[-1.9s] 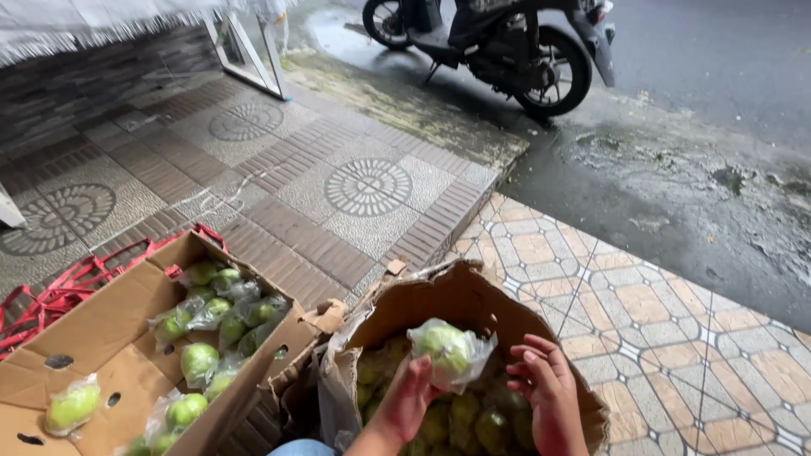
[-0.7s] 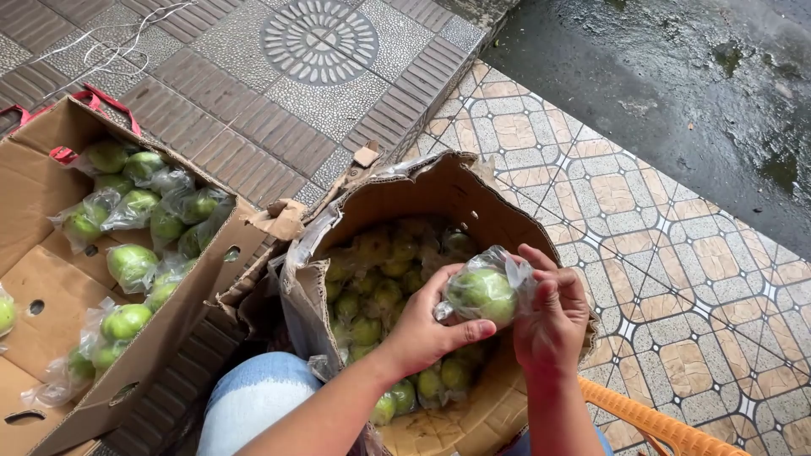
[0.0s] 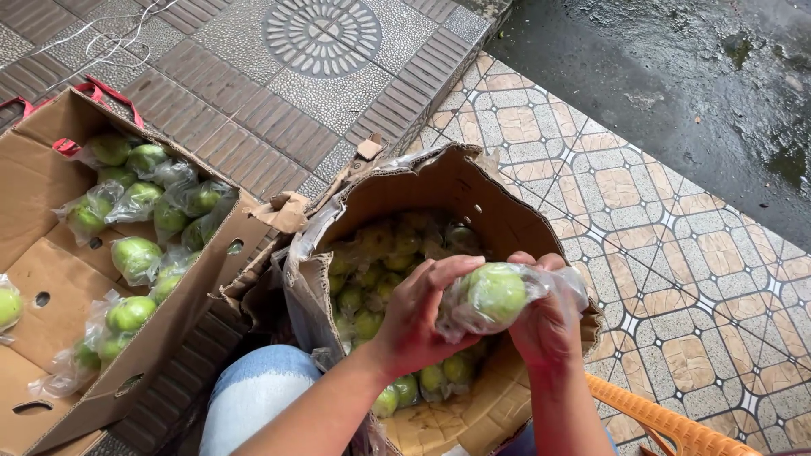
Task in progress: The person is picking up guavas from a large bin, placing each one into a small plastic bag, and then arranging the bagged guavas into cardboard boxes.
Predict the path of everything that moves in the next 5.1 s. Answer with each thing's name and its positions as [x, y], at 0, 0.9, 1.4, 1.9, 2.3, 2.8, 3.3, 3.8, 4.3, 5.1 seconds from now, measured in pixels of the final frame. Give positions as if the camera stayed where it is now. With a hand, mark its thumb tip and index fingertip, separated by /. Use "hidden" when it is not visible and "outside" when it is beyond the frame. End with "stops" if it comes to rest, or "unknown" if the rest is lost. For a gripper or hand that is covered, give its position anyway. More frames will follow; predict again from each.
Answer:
green guava in clear plastic bag: [494, 294] [460, 261] [462, 259] [476, 267] [497, 267] [502, 276] [481, 271] [542, 309] [544, 306] [462, 274]
left hand: [493, 332]/[474, 259] [478, 302]/[445, 251] [458, 276]/[466, 254] [477, 300]/[456, 250] [469, 307]/[456, 245] [486, 333]/[465, 254] [474, 309]/[456, 258] [488, 378]/[481, 269] [477, 354]/[474, 269] [436, 259]/[453, 250]
right hand: [538, 283]/[540, 272] [505, 292]/[500, 263] [512, 272]/[514, 278] [535, 264]/[486, 249] [509, 294]/[510, 240] [528, 305]/[501, 253] [502, 308]/[489, 258] [568, 299]/[500, 267] [554, 302]/[494, 277] [494, 288]/[479, 258]

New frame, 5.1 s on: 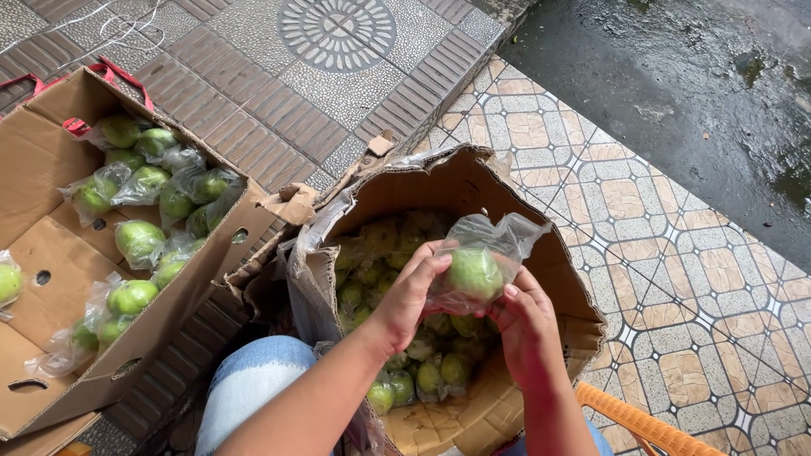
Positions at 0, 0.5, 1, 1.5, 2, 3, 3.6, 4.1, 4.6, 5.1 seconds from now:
green guava in clear plastic bag: [473, 274] [479, 283] [465, 287] [451, 288] [451, 289] [492, 275] [493, 282] [489, 281] [480, 275] [358, 172]
left hand: [448, 257]/[464, 249] [470, 273]/[479, 273] [447, 258]/[486, 278] [441, 256]/[491, 291] [440, 256]/[491, 298] [499, 312]/[479, 252] [498, 318]/[480, 259] [495, 310]/[477, 254] [480, 283]/[482, 259] [337, 185]/[355, 171]
right hand: [504, 289]/[489, 259] [522, 284]/[525, 285] [500, 302]/[501, 272] [501, 305]/[504, 276] [504, 304]/[511, 269] [506, 295]/[526, 251] [516, 296]/[527, 262] [504, 297]/[517, 254] [489, 299]/[512, 255] [528, 283]/[543, 247]

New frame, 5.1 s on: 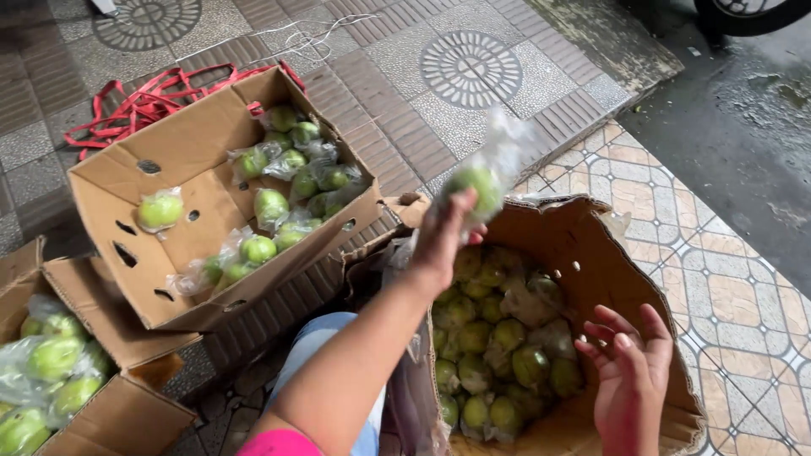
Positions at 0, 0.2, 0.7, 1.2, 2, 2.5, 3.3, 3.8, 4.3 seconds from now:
green guava in clear plastic bag: [474, 193] [343, 167] [320, 189] [300, 208] stops
green guava in clear plastic bag: hidden hidden hidden hidden hidden hidden [519, 335] outside outside
left hand: [469, 196]/[479, 190] [353, 167]/[330, 175] [369, 173]/[330, 150] [499, 331]/[497, 335] unknown
right hand: [621, 339]/[644, 310] [618, 330]/[631, 312] [648, 338]/[660, 325] [756, 382]/[759, 369] [702, 356]/[704, 340] [701, 358]/[703, 340] [612, 368]/[627, 349] outside outside

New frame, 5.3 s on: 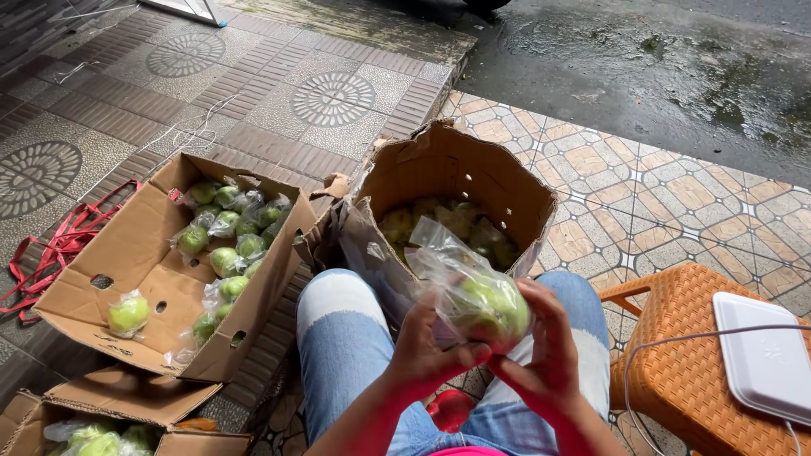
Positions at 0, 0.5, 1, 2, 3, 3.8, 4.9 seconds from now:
green guava in clear plastic bag: [488, 310] [462, 314] [441, 301] [473, 296] [481, 300] [470, 297] [482, 300]
left hand: [485, 348]/[474, 290] [433, 333]/[453, 279] [405, 313]/[442, 279] [492, 329]/[451, 274] [474, 331]/[473, 279] [482, 331]/[454, 274] [464, 314]/[463, 284]
right hand: [487, 351]/[519, 291] [504, 345]/[511, 338] [476, 362]/[489, 360] [504, 282]/[508, 283] [573, 264]/[574, 258] [500, 318]/[497, 277] [484, 336]/[493, 276]

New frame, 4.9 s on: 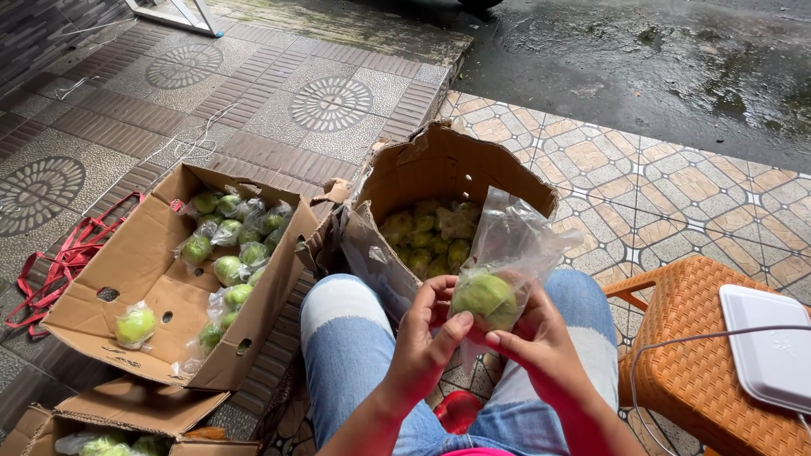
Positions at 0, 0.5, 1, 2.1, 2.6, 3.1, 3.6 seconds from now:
green guava in clear plastic bag: [485, 301] [483, 306] [479, 308] [481, 314] [373, 307] outside hidden
left hand: [467, 317]/[465, 286] [469, 319]/[470, 284] [457, 324]/[447, 283] [471, 334]/[461, 296] [341, 322]/[360, 299] outside [75, 445]/outside
right hand: [488, 337]/[496, 276] [480, 342]/[502, 281] [473, 343]/[495, 286] [492, 345]/[491, 283] [475, 328]/[477, 273] [467, 304]/[466, 263] [519, 244]/[537, 221]

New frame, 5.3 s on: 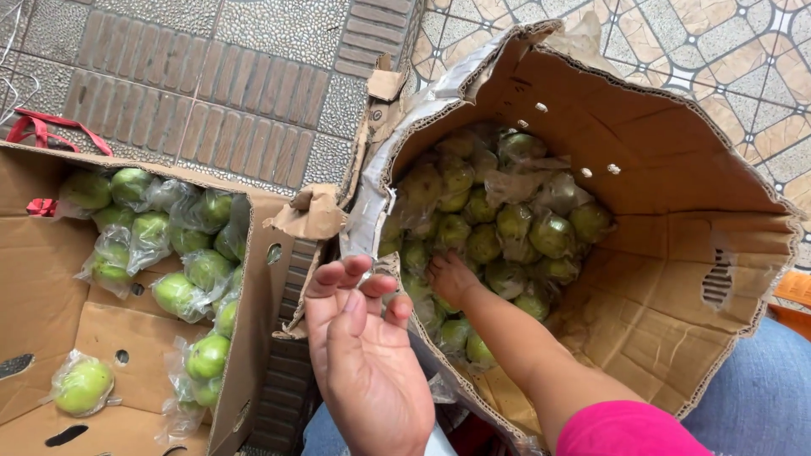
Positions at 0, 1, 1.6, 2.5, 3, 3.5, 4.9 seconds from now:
green guava in clear plastic bag: hidden hidden [707, 268] [577, 237] [644, 238] [674, 252] [613, 245]
left hand: [356, 305]/[343, 273] [423, 254]/[398, 228] [612, 324]/[584, 232] [611, 275]/[565, 209] [670, 327]/[637, 226] [658, 346]/[593, 214] [677, 335]/[603, 221]

